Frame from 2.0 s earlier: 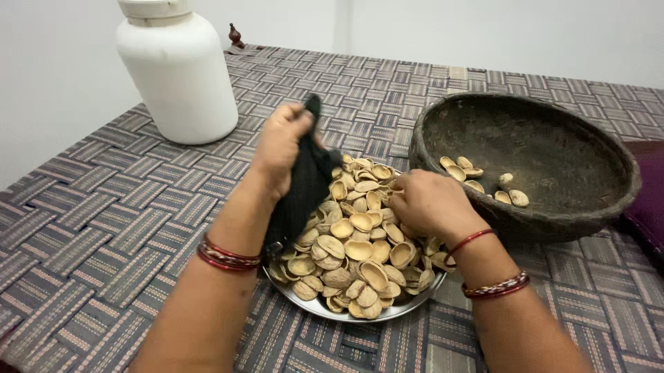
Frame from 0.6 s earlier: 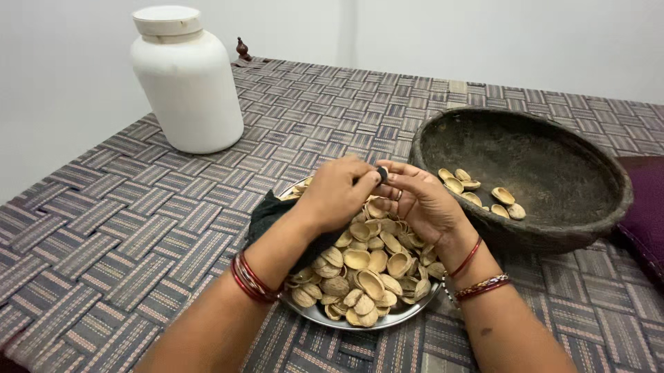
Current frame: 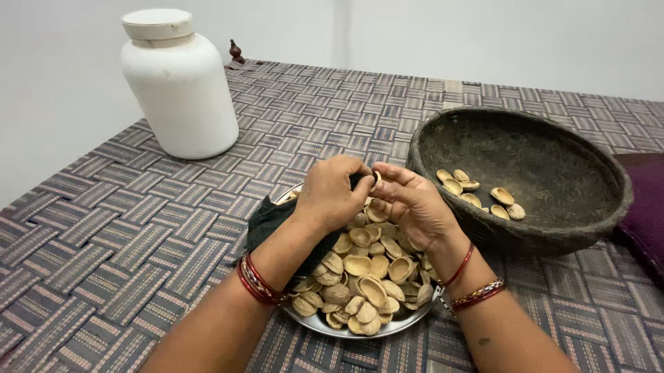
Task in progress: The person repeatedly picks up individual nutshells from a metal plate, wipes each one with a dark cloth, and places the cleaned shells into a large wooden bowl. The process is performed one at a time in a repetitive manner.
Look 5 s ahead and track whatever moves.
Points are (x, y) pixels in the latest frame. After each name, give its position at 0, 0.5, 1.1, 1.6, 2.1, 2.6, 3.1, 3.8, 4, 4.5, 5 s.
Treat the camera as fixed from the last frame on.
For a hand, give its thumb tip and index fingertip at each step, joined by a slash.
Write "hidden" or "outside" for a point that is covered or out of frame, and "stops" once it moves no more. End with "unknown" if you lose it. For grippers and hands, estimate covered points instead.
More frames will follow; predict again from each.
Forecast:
dark cloth: (282, 226) (281, 226) (272, 219) (268, 215) (310, 229) (305, 233) (316, 230) (273, 223) (316, 224) (309, 211) (286, 211)
left hand: (371, 178)/(366, 175) (374, 181)/(369, 179) (368, 181)/(360, 178) (344, 167)/(341, 175) (366, 166)/(364, 160) (364, 166)/(361, 161) (361, 168)/(359, 165) (363, 168)/(362, 164) (354, 164)/(354, 165) (336, 153)/(333, 143) (317, 131)/(315, 122)
right hand: (382, 184)/(375, 171) (382, 189)/(377, 170) (378, 192)/(370, 174) (383, 187)/(378, 164) (387, 169)/(381, 178) (380, 179)/(373, 186) (379, 179)/(372, 185) (367, 192)/(362, 184) (372, 183)/(368, 173) (442, 162)/(455, 165) (369, 211)/(379, 210)

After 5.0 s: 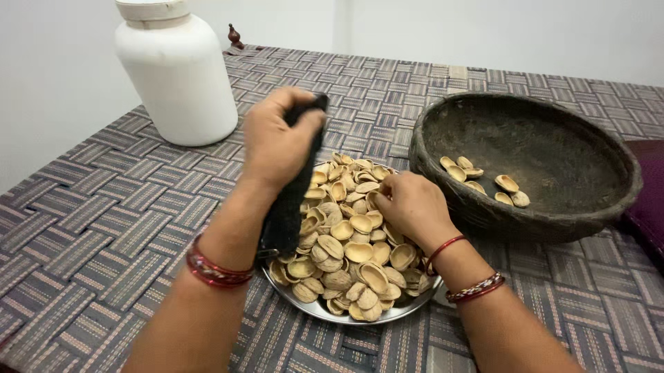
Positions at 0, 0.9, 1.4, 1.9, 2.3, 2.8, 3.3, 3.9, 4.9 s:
dark cloth: (290, 197) (273, 205) (275, 203) (275, 209) (286, 209) (280, 211) (274, 207) (315, 213) (330, 216)
left hand: (322, 113)/(321, 103) (376, 161)/(371, 156) (387, 164)/(378, 160) (381, 160)/(377, 155) (389, 162)/(384, 160) (388, 161)/(381, 162) (380, 168)/(369, 168) (350, 140)/(344, 139) (368, 144)/(370, 152)
right hand: (376, 197)/(386, 196) (386, 164)/(386, 153) (392, 160)/(386, 155) (392, 158)/(386, 150) (393, 160)/(387, 153) (393, 161)/(389, 151) (390, 164)/(383, 159) (387, 174)/(380, 164) (387, 154)/(386, 157)

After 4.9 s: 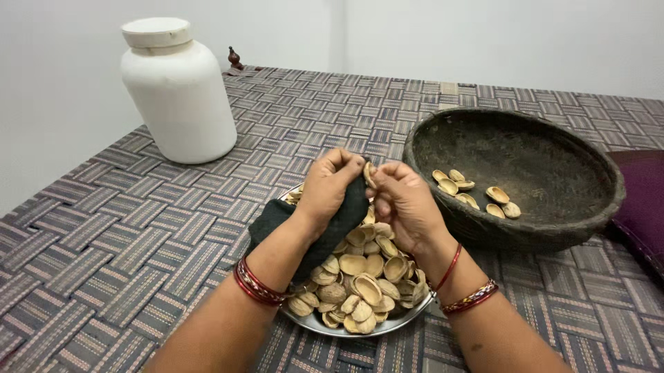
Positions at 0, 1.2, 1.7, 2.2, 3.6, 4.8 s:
dark cloth: (324, 230) (286, 226) (330, 230) (330, 229) (328, 236) (307, 239)
tan nutshell half: (369, 175) (382, 190) hidden hidden hidden hidden
tan nutshell half: hidden hidden hidden hidden (378, 178) (362, 189)
left hand: (359, 161)/(361, 168) (375, 172)/(371, 169) (360, 168)/(356, 176) (361, 164)/(360, 170) (373, 182)/(375, 183) (350, 206)/(350, 204)
right hand: (377, 170)/(376, 173) (388, 168)/(386, 175) (420, 169)/(418, 169) (383, 206)/(388, 201) (384, 184)/(375, 169) (373, 199)/(361, 175)

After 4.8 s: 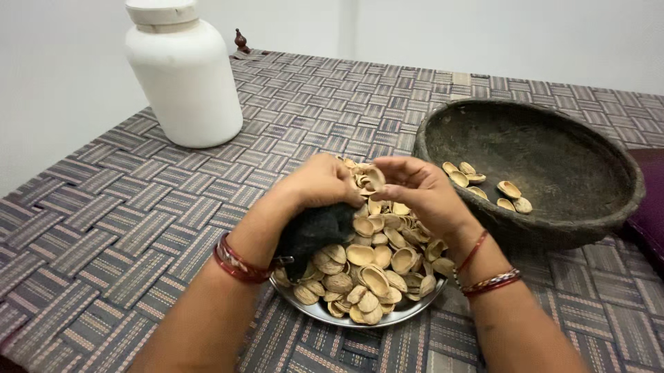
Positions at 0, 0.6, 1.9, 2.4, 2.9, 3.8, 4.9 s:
dark cloth: (313, 228) (335, 228) (308, 213) (280, 211) (318, 224) (281, 211) (318, 225)
tan nutshell half: (371, 178) (381, 177) (381, 176) (399, 177) (397, 183) hidden (401, 167)
left hand: (358, 196)/(358, 193) (379, 180)/(362, 185) (339, 151)/(325, 152) (391, 170)/(386, 168) (397, 182)/(399, 179) (387, 174)/(378, 176) (390, 169)/(386, 168)
right hand: (382, 189)/(371, 164) (388, 188)/(379, 170) (397, 171)/(373, 164) (405, 152)/(387, 170) (405, 158)/(394, 171) (397, 161)/(385, 169) (415, 145)/(401, 167)

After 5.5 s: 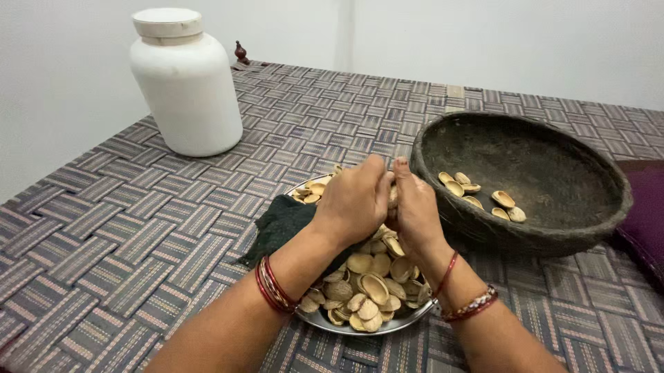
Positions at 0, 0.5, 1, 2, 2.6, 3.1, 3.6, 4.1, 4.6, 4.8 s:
dark cloth: (284, 228) (323, 239) (337, 232) (337, 212) (326, 223) (308, 233) (314, 235) (337, 231) (294, 227) (318, 235)
tan nutshell half: (393, 194) (387, 188) (381, 183) hidden hidden hidden hidden hidden hidden hidden
tan nutshell half: hidden hidden hidden hidden hidden (391, 178) (374, 176) (386, 176) (377, 178) (383, 180)
left hand: (388, 178)/(376, 182) (401, 197)/(395, 184) (374, 165)/(376, 169) (344, 143)/(346, 138) (350, 147)/(348, 147) (385, 183)/(381, 176) (371, 173)/(364, 171) (382, 188)/(385, 183) (371, 180)/(368, 175) (380, 182)/(382, 177)
right hand: (404, 162)/(389, 189) (408, 161)/(392, 183) (386, 190)/(381, 183) (432, 176)/(440, 180) (392, 209)/(407, 210) (395, 177)/(404, 182) (381, 182)/(378, 176) (393, 182)/(386, 168) (381, 186)/(375, 173) (388, 186)/(382, 171)

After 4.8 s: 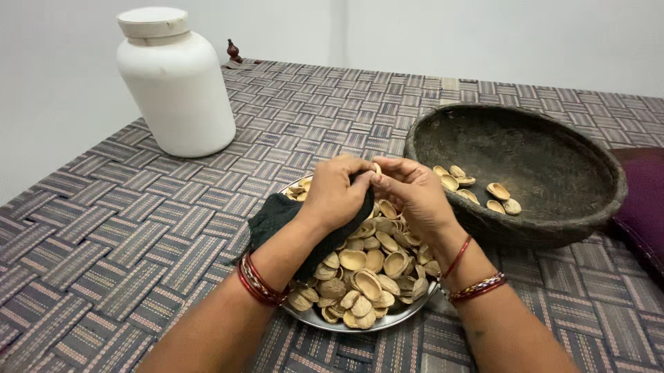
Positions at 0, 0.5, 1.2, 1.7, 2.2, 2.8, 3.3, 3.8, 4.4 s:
dark cloth: (311, 228) (311, 229) (317, 230) (326, 229) (312, 228) (320, 224) (332, 222) (316, 227) (303, 233)
tan nutshell half: (376, 170) (367, 169) (371, 173) (380, 169) (372, 181) (373, 180) (386, 177) (376, 178) (365, 178)
left hand: (372, 173)/(374, 167) (360, 169)/(355, 165) (367, 173)/(364, 171) (380, 176)/(381, 174) (345, 168)/(339, 172) (345, 156)/(338, 156) (354, 157)/(358, 155) (356, 152)/(352, 149) (360, 155)/(353, 160)
right hand: (381, 176)/(374, 162) (371, 177)/(364, 164) (375, 179)/(367, 168) (386, 179)/(380, 162) (378, 183)/(368, 171) (381, 179)/(372, 168) (388, 172)/(379, 166) (360, 184)/(358, 180) (371, 179)/(362, 189)

